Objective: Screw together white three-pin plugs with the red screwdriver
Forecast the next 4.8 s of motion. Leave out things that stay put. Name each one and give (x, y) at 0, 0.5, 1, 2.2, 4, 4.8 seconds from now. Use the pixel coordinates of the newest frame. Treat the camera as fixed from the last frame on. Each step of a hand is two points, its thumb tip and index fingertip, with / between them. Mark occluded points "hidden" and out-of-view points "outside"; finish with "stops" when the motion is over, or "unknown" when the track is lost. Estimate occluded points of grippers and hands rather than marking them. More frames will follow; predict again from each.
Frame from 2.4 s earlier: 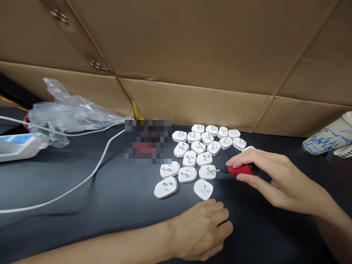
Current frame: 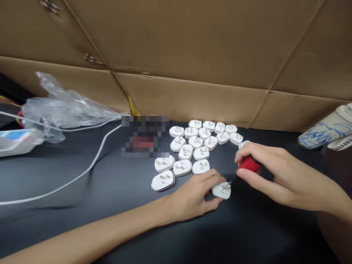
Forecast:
red screwdriver: (246, 166) (238, 159) (239, 162) (247, 165) hidden (246, 169)
white three-pin plug: (222, 190) (221, 186) (220, 185) (221, 186) (218, 182) (218, 182)
left hand: (220, 197)/(229, 186) (220, 194)/(226, 181) (220, 192)/(224, 180) (221, 193)/(226, 180) (216, 190)/(222, 176) (217, 189)/(224, 177)
right hand: (239, 172)/(241, 173) (229, 162)/(230, 157) (236, 171)/(223, 160) (243, 169)/(237, 167) unknown

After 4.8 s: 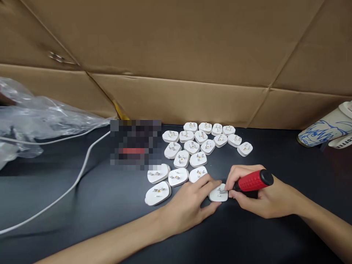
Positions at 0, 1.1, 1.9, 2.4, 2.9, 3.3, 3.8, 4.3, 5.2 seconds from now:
red screwdriver: (249, 183) (249, 166) (247, 193) (238, 172) (245, 167) (252, 173) (255, 187) (282, 161) (241, 180)
white three-pin plug: (218, 193) (221, 184) (221, 185) (221, 184) (222, 184) (222, 185) (222, 187) stops
left hand: (217, 200)/(224, 187) (220, 192)/(224, 176) (220, 190)/(224, 176) (218, 190)/(223, 178) (221, 191)/(226, 178) (222, 192)/(226, 178) (221, 194)/(225, 182) (221, 194)/(225, 179) (221, 195)/(221, 184)
right hand: (234, 192)/(230, 195) (236, 182)/(233, 181) (247, 196)/(236, 193) (241, 179)/(222, 164) (244, 171)/(230, 159) (242, 170)/(230, 158) (244, 192)/(234, 181) (267, 170)/(273, 144) (236, 198)/(235, 186)

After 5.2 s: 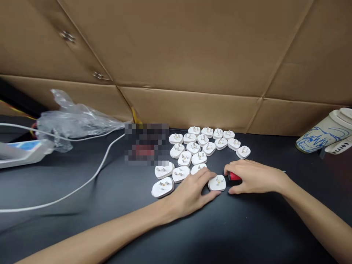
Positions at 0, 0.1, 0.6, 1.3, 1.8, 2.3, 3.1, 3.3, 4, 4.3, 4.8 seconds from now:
red screwdriver: (235, 177) (234, 176) (227, 181) (227, 179) (224, 180) (225, 180) (225, 178) (233, 172) (246, 159) (243, 160) (242, 163)
right hand: (230, 192)/(230, 183) (229, 189)/(228, 181) (225, 185)/(234, 186) (221, 184)/(231, 187) (223, 185)/(230, 185) (224, 184)/(231, 183) (223, 183)/(229, 186) (230, 174)/(226, 176) (230, 158)/(239, 163) (228, 161)/(236, 166) (230, 170)/(232, 161)

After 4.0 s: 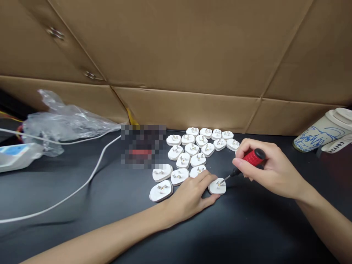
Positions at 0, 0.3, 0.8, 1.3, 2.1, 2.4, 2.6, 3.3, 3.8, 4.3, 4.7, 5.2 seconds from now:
red screwdriver: (248, 161) (245, 162) (244, 166) (243, 169) (262, 148) (255, 152) (265, 144) (228, 185) (233, 180) (230, 175) (237, 169) (234, 174)
white three-pin plug: (217, 186) (217, 186) (217, 187) (217, 187) (220, 188) (220, 188) (220, 188) (222, 191) (224, 184) (221, 181) (224, 171) (220, 187)
small brass screw: hidden hidden hidden hidden (223, 176) (217, 185) (214, 185) (211, 186) (209, 185) (209, 185) (209, 185) hidden
left hand: (216, 193)/(218, 183) (216, 194)/(218, 182) (216, 194)/(218, 182) (217, 193)/(218, 182) (218, 197)/(221, 178) (214, 187)/(220, 185) (213, 186)/(215, 191) (208, 188)/(209, 191) (208, 188)/(211, 184) (209, 196)/(211, 188) (210, 194)/(212, 180) (214, 193)/(217, 179)
right hand: (232, 160)/(241, 166) (230, 164)/(239, 169) (232, 172)/(234, 164) (236, 174)/(232, 172) (253, 144)/(256, 141) (244, 152)/(247, 147) (253, 142)/(258, 138) (225, 200)/(218, 186) (226, 194)/(221, 182) (223, 192)/(217, 179) (222, 176)/(223, 173) (215, 176)/(218, 181)

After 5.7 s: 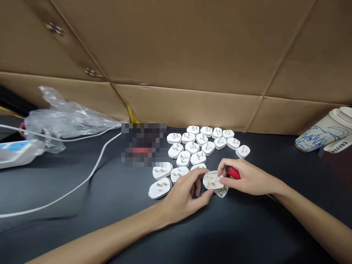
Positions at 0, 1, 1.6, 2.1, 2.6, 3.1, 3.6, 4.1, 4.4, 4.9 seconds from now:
red screwdriver: (233, 172) (234, 184) (232, 185) (231, 184) (228, 187) (228, 184) (241, 173) (241, 171) (232, 180) (235, 184)
white three-pin plug: (213, 180) (210, 184) (212, 185) (210, 185) (205, 185) (204, 193) (212, 192) (210, 192) (209, 192) (209, 189)
white plug back cover: (222, 191) (221, 192) (219, 195) (219, 192) (219, 185) (212, 180) (216, 179) stops
left hand: (210, 190)/(212, 177) (209, 193)/(209, 182) (209, 195)/(212, 183) (209, 193)/(212, 179) (206, 194)/(207, 180) (202, 204)/(206, 188) (211, 203)/(213, 185) (207, 200)/(211, 188) (207, 200)/(210, 188) (207, 198)/(211, 185)
right hand: (219, 181)/(221, 180) (228, 193)/(229, 192) (222, 194)/(226, 195) (224, 190)/(230, 192) (218, 193)/(222, 190) (217, 191)/(220, 192) (228, 182)/(228, 181) (221, 182)/(224, 181) (213, 188)/(220, 188) (219, 186)/(222, 191)

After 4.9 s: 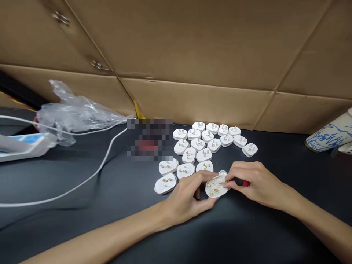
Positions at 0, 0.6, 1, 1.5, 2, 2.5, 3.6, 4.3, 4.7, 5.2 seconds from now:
red screwdriver: (243, 183) (235, 194) (244, 176) (237, 180) (236, 180) (236, 179) (238, 179) (237, 179) (243, 173) (239, 181)
white three-pin plug: (216, 187) (217, 191) (215, 186) (216, 185) (216, 186) (217, 188) (221, 204) (221, 202) (219, 193) (218, 191)
white plug back cover: (223, 174) (223, 174) (223, 174) (224, 174) (223, 173) (223, 172) (231, 189) (231, 190) (232, 193) (232, 193)
left hand: (214, 195)/(218, 182) (215, 196)/(220, 184) (214, 194)/(218, 179) (214, 193)/(218, 179) (213, 193)/(217, 179) (215, 195)/(221, 182) (219, 214)/(228, 197) (219, 211)/(228, 197) (216, 200)/(220, 190) (217, 197)/(220, 185)
right hand: (226, 183)/(229, 189) (229, 187)/(229, 194) (235, 179)/(236, 182) (225, 186)/(233, 187) (230, 184)/(233, 187) (227, 182)/(232, 185) (233, 182)/(236, 188) (232, 183)/(237, 188) (233, 179)/(234, 182) (222, 187)/(226, 190)

